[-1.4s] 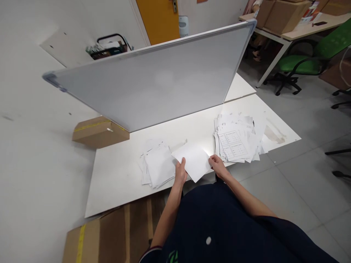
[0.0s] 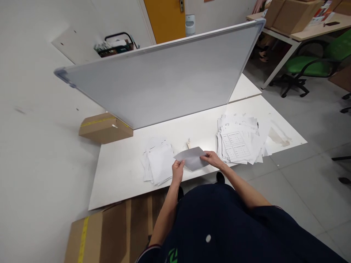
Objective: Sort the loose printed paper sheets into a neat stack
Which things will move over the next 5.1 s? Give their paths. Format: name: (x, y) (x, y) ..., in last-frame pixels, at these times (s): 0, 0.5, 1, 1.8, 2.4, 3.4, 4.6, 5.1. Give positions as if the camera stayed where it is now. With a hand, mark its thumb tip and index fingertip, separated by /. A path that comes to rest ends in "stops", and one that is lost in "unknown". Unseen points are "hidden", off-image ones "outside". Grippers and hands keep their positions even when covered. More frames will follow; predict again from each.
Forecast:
white paper sheet: (192, 158) (191, 164) (206, 164) (205, 164) (206, 160) (161, 162) stops
left hand: (184, 160)/(184, 159) (187, 167)/(185, 161) (186, 162)/(186, 158) (188, 159)/(190, 152) (190, 161)/(189, 153) (154, 168)/(144, 166) (179, 166)/(174, 158) (180, 166)/(175, 159)
right hand: (202, 157)/(200, 158) (204, 161)/(202, 162) (212, 160)/(211, 160) (212, 162)/(211, 162) (214, 158)/(213, 158) (226, 151)/(231, 148) (230, 152)/(228, 153) (232, 153)/(231, 153)

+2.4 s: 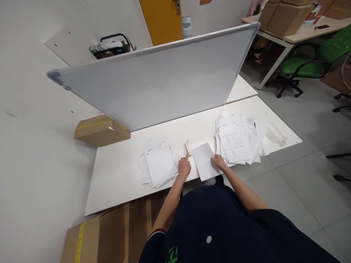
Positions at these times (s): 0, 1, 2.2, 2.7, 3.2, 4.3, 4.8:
white paper sheet: (205, 161) (159, 165) stops
printed paper sheet: (232, 145) (234, 143) (232, 142) (234, 143) (235, 144) (193, 165) (186, 162)
left hand: (189, 162)/(187, 154) (152, 170)/(142, 169) (178, 167)/(173, 160) (179, 168)/(174, 160) (180, 169)/(175, 161) (185, 165)/(186, 164) (180, 165)/(181, 163)
right hand: (213, 159)/(212, 159) (224, 152)/(229, 148) (228, 153)/(227, 154) (231, 153)/(230, 154) (220, 144)/(226, 141) (221, 141)/(225, 137) (224, 140)/(223, 140)

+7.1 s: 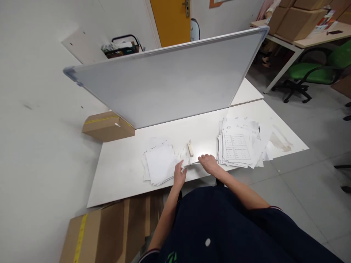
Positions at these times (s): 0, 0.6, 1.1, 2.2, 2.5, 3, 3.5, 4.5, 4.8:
printed paper sheet: (192, 164) (206, 168) (205, 165) (158, 161) (156, 164) stops
left hand: (186, 168)/(183, 161) (184, 164)/(184, 159) (188, 161)/(190, 154) (154, 168)/(153, 168) (151, 170)/(141, 168) (167, 166)/(160, 160) (178, 169)/(173, 161) (181, 171)/(177, 163) (182, 172)/(177, 164)
right hand: (204, 161)/(202, 162) (213, 167)/(212, 167) (210, 165)/(209, 164) (213, 154)/(213, 153) (226, 152)/(233, 147) (231, 151)/(229, 152) (229, 154)/(228, 155) (226, 151)/(230, 149) (229, 150)/(228, 150)

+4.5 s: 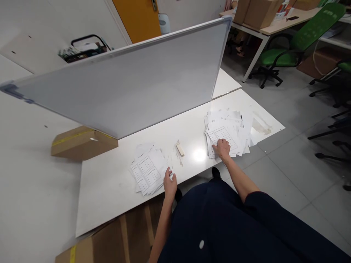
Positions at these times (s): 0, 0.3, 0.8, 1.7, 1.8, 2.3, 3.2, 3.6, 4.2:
printed paper sheet: (221, 139) (223, 138) (187, 164) (178, 162) (177, 162) hidden hidden hidden hidden
printed paper sheet: hidden hidden (223, 140) (209, 136) (203, 140) (183, 161) (187, 164) stops
left hand: (174, 174)/(169, 167) (175, 174)/(169, 167) (176, 166)/(177, 163) (172, 166)/(173, 163) (172, 165)/(174, 163) (173, 164)/(175, 161) (178, 169)/(179, 164) (175, 165)/(176, 165) (178, 167)/(179, 165)
right hand: (215, 144)/(219, 142) (218, 143)/(217, 143) (199, 153)/(199, 156) (217, 138)/(215, 140) (214, 138)/(212, 141) (196, 152)/(195, 155) (194, 159)/(191, 158) (193, 156)/(191, 157) (197, 158)/(194, 158)

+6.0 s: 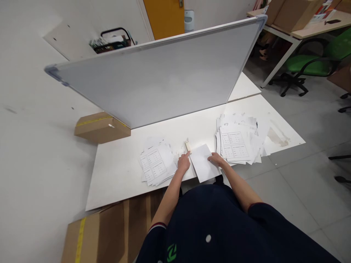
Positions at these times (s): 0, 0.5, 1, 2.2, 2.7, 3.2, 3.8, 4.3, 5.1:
printed paper sheet: (205, 163) (204, 162) (195, 158) (153, 166) stops
printed paper sheet: (233, 144) (233, 144) (233, 144) (231, 139) (229, 143) (230, 144) (229, 144) (201, 152) (187, 162)
right hand: (209, 159)/(208, 158) (209, 159)/(208, 158) (202, 157)/(201, 155) (229, 150)/(227, 151) (224, 152)/(224, 154) (222, 152)/(223, 153) (220, 144)/(225, 142) (207, 152)/(207, 156) (222, 141)/(223, 141)

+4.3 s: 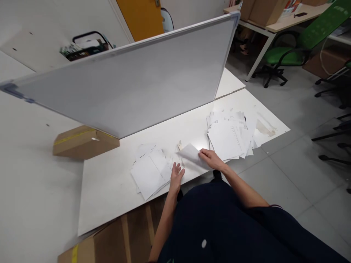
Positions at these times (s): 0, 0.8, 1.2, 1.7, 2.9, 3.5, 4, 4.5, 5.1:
printed paper sheet: (194, 156) (182, 166) (175, 164) hidden hidden hidden hidden hidden hidden
printed paper sheet: (224, 140) (226, 140) (198, 147) (184, 163) (184, 162) (186, 167) (197, 164) (202, 163) (200, 162)
left hand: (183, 169)/(179, 164) (177, 170)/(179, 168) (174, 167)/(176, 165) unknown
right hand: (201, 154)/(201, 157) (215, 140)/(216, 139) (210, 138)/(209, 143) (195, 147)/(194, 150) (194, 159)/(192, 157) (199, 160)/(197, 162) (203, 156)/(203, 157) (207, 160)/(206, 161) (205, 160)/(204, 160)

